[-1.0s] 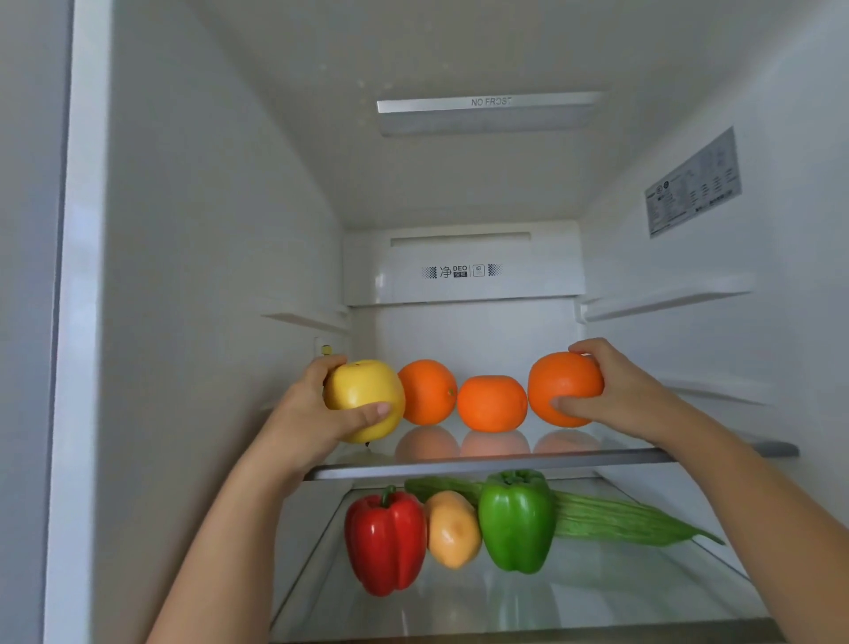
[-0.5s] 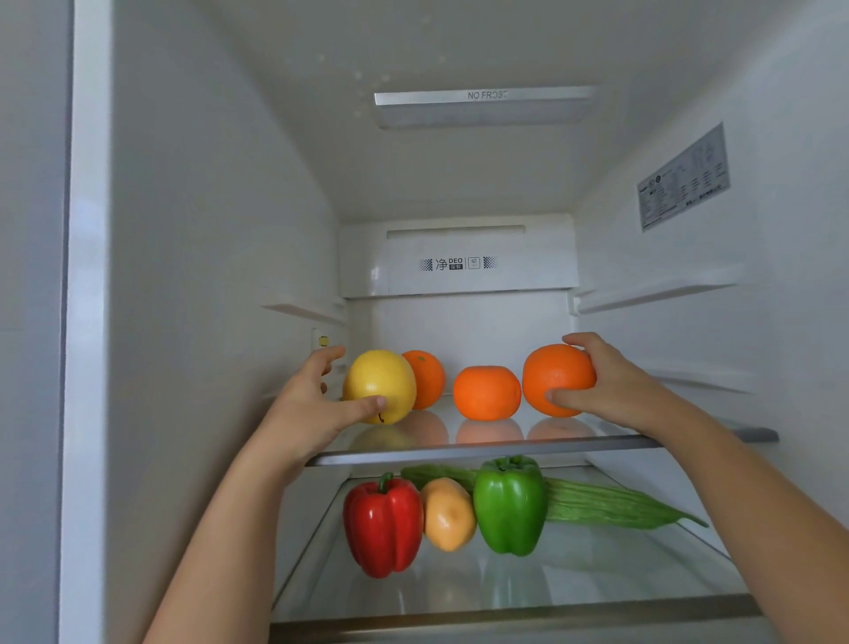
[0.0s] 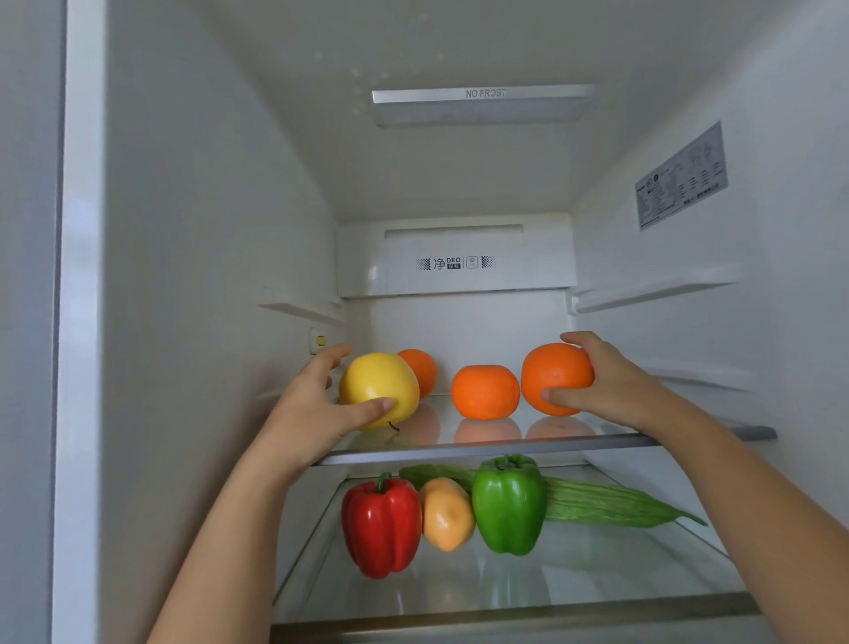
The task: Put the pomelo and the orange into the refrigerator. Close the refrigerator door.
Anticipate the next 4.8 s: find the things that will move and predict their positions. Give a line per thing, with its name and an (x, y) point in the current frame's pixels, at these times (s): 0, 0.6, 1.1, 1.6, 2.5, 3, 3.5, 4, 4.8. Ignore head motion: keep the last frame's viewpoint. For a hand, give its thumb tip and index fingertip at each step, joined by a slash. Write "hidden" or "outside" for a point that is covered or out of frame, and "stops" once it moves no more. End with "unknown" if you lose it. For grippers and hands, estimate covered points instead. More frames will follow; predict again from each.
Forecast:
left hand: (393, 401)/(354, 337) (390, 397)/(353, 335) (396, 433)/(363, 378) outside/(357, 581) unknown
right hand: (540, 392)/(554, 330) (539, 383)/(556, 318) (504, 389)/(514, 343) (467, 639)/(489, 562) unknown

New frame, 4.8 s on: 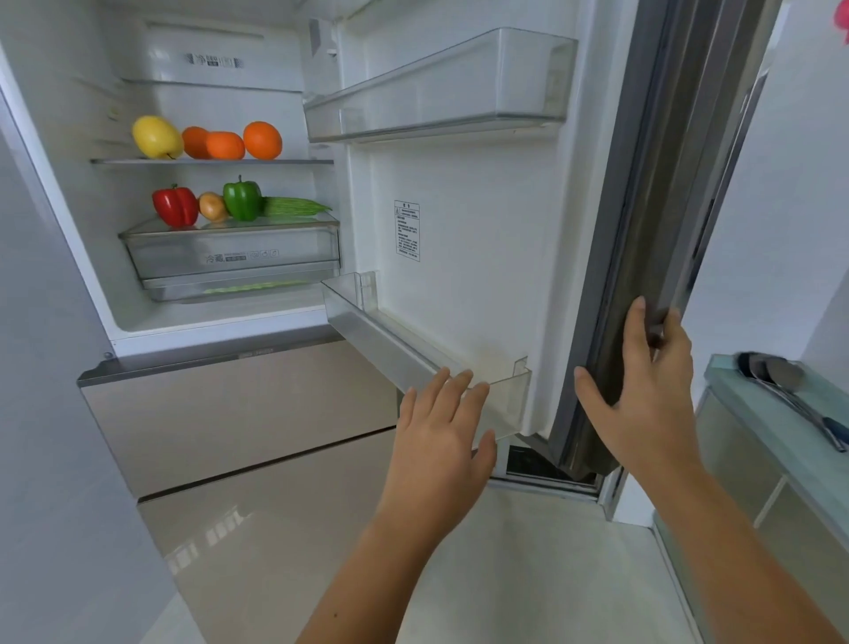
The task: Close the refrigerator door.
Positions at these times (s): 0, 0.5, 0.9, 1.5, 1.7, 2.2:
refrigerator door: (511, 212) (493, 243) (450, 253) (315, 251) (310, 240) (289, 225)
left hand: (487, 430)/(479, 389) (360, 457)/(361, 412) (185, 494)/(198, 446) outside outside outside
right hand: (573, 367)/(638, 297) (468, 400)/(534, 330) (295, 440)/(354, 372) (46, 465)/(72, 379) (27, 444)/(29, 361) (49, 365)/(31, 305)

